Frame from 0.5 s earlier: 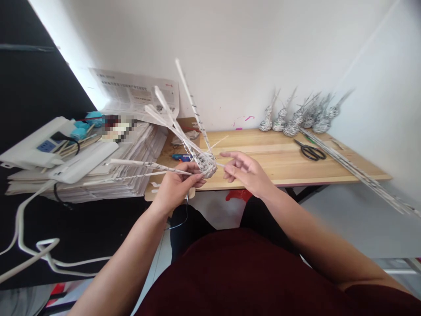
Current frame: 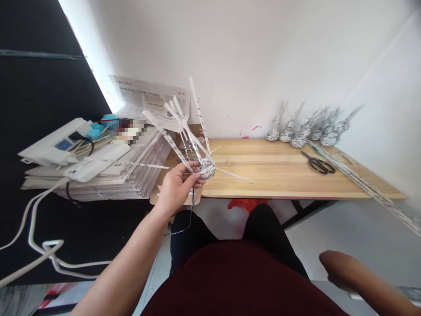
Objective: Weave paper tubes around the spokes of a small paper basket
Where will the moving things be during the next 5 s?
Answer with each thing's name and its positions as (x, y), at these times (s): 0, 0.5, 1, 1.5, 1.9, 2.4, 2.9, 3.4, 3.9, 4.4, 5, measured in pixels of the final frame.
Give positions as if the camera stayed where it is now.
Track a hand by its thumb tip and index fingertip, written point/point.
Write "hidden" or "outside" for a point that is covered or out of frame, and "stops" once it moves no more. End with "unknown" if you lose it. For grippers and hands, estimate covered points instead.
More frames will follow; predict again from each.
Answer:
small woven paper basket with spokes: (206, 169) (226, 184) (230, 185) (230, 198) (230, 201) (230, 197) (229, 201) (232, 199) (237, 198) (239, 191) (247, 184)
left hand: (203, 172)/(199, 165) (223, 184)/(225, 174) (204, 174)/(201, 161) (226, 192)/(226, 182) (230, 200)/(227, 194) (228, 188)/(228, 183) (226, 181)/(226, 189) (232, 191)/(225, 191) (238, 198)/(233, 194) (240, 192)/(235, 187) (248, 185)/(242, 183)
right hand: (307, 261)/(326, 267) (231, 193)/(227, 178) (241, 189)/(245, 191) (236, 197)/(242, 198) (235, 199)/(239, 198) (239, 193)/(244, 196) (240, 196)/(244, 198) (240, 196)/(243, 198) (241, 196)/(243, 195) (243, 194)/(245, 192) (250, 187)/(252, 184)

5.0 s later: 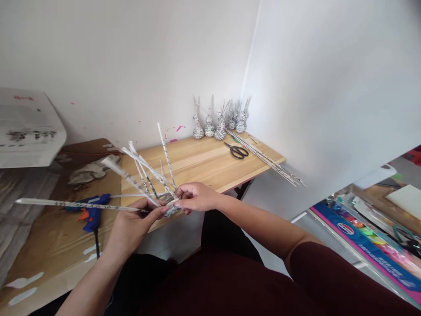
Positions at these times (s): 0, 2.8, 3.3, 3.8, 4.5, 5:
small woven paper basket with spokes: (170, 206) hidden hidden (132, 206) (61, 221) outside
blue hot glue gun: (92, 209) (92, 209) (92, 209) (92, 209) (96, 206) (99, 204)
rolled newspaper tube: hidden (260, 142) (250, 117) (228, 155) (210, 170) (210, 170)
right hand: (172, 209)/(178, 202) (280, 153)/(279, 153) (277, 149)/(273, 150) (248, 161)/(244, 161) (174, 200)/(172, 204) (73, 224)/(99, 216)

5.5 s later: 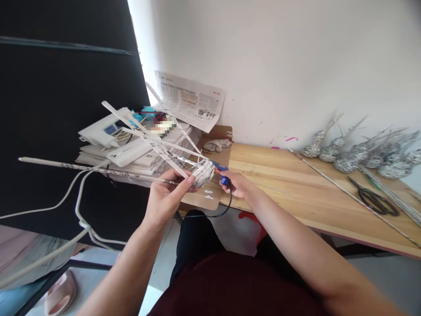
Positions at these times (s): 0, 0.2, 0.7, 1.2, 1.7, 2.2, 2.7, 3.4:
small woven paper basket with spokes: (203, 172) (205, 175) (216, 179) (223, 181) (226, 180) (227, 179) (229, 179) (203, 165)
blue hot glue gun: (222, 173) (233, 172) (260, 195) (268, 200) (265, 202) (266, 202) (266, 200) (226, 174)
left hand: (194, 178)/(193, 178) (197, 180)/(195, 181) (211, 183)/(209, 183) (219, 185)/(216, 185) (223, 185)/(218, 185) (224, 185)/(219, 184) (225, 185)/(221, 186) (193, 174)/(188, 170)
right hand: (218, 171)/(220, 176) (233, 175)/(234, 181) (249, 215)/(243, 207) (256, 214)/(251, 216) (256, 217)/(250, 210) (257, 215)/(251, 207) (259, 214)/(254, 211) (226, 175)/(221, 180)

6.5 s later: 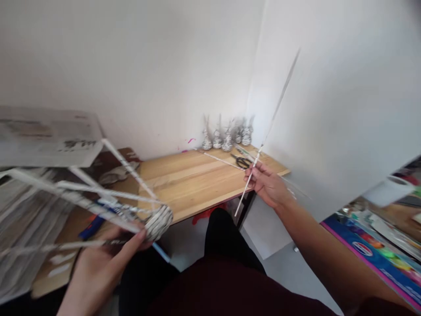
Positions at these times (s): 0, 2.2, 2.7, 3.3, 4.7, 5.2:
small woven paper basket with spokes: (158, 222) (161, 246) (164, 238) (163, 239) (161, 243) (159, 242)
rolled newspaper tube: (266, 139) outside outside outside outside outside
left hand: (149, 230)/(145, 231) (150, 238)/(154, 228) (150, 231)/(156, 232) (149, 237)/(153, 234) (149, 236)/(151, 236) (150, 236)/(150, 238)
right hand: (250, 169)/(250, 168) (51, 268)/(60, 271) (166, 230)/(162, 223) (166, 234)/(163, 229) (166, 232)/(162, 232) (159, 236)/(159, 234)

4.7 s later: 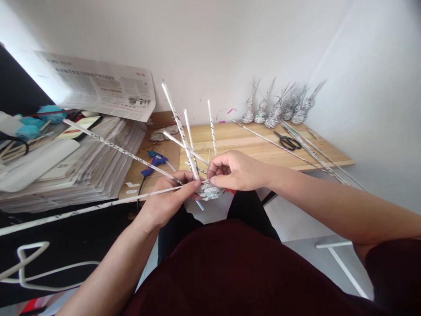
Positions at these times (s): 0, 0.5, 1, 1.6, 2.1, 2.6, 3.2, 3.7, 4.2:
rolled newspaper tube: (99, 206) (96, 206) (97, 204) (95, 200) (97, 198) (96, 192) (92, 188) stops
left hand: (203, 182)/(201, 184) (203, 182)/(200, 185) (204, 182)/(197, 179) (200, 182)/(194, 179) (202, 184)/(194, 177) (201, 184)/(195, 177) (202, 189)/(193, 177) (205, 192)/(200, 177) (204, 190)/(199, 176)
right hand: (215, 183)/(211, 183) (209, 185)/(208, 183) (207, 186)/(207, 184) (210, 185)/(208, 182) (210, 185)/(208, 184) (210, 185)/(209, 185) (211, 190)/(207, 187) (205, 187)/(208, 188) (211, 189)/(209, 188)

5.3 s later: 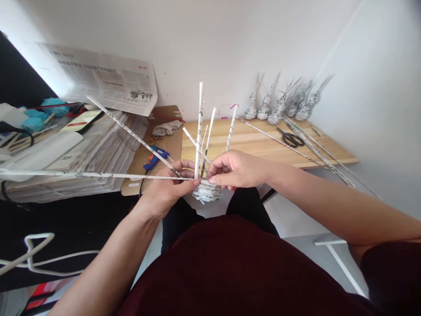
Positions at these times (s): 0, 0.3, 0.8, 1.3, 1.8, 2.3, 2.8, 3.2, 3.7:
small woven paper basket with spokes: (207, 190) (206, 191) (206, 190) (208, 191) (208, 192) (206, 187) (204, 179) (197, 173) (187, 169)
rolled newspaper tube: (99, 175) (98, 175) (96, 175) (95, 174) (94, 173) (85, 173) (78, 188) (84, 191) (96, 192)
left hand: (202, 186)/(198, 169) (204, 186)/(198, 170) (203, 186)/(198, 171) (205, 185)/(200, 170) (205, 187)/(201, 170) (203, 181)/(198, 169) (196, 175)/(194, 165) (189, 171)/(185, 163) (178, 168)/(173, 162)
right hand: (211, 186)/(210, 184) (215, 187)/(210, 185) (213, 184)/(210, 185) (210, 183)/(210, 184) (213, 186)/(210, 187) (217, 185)/(205, 179) (221, 165)/(226, 169) (228, 161)/(238, 170) (227, 166)/(224, 169)

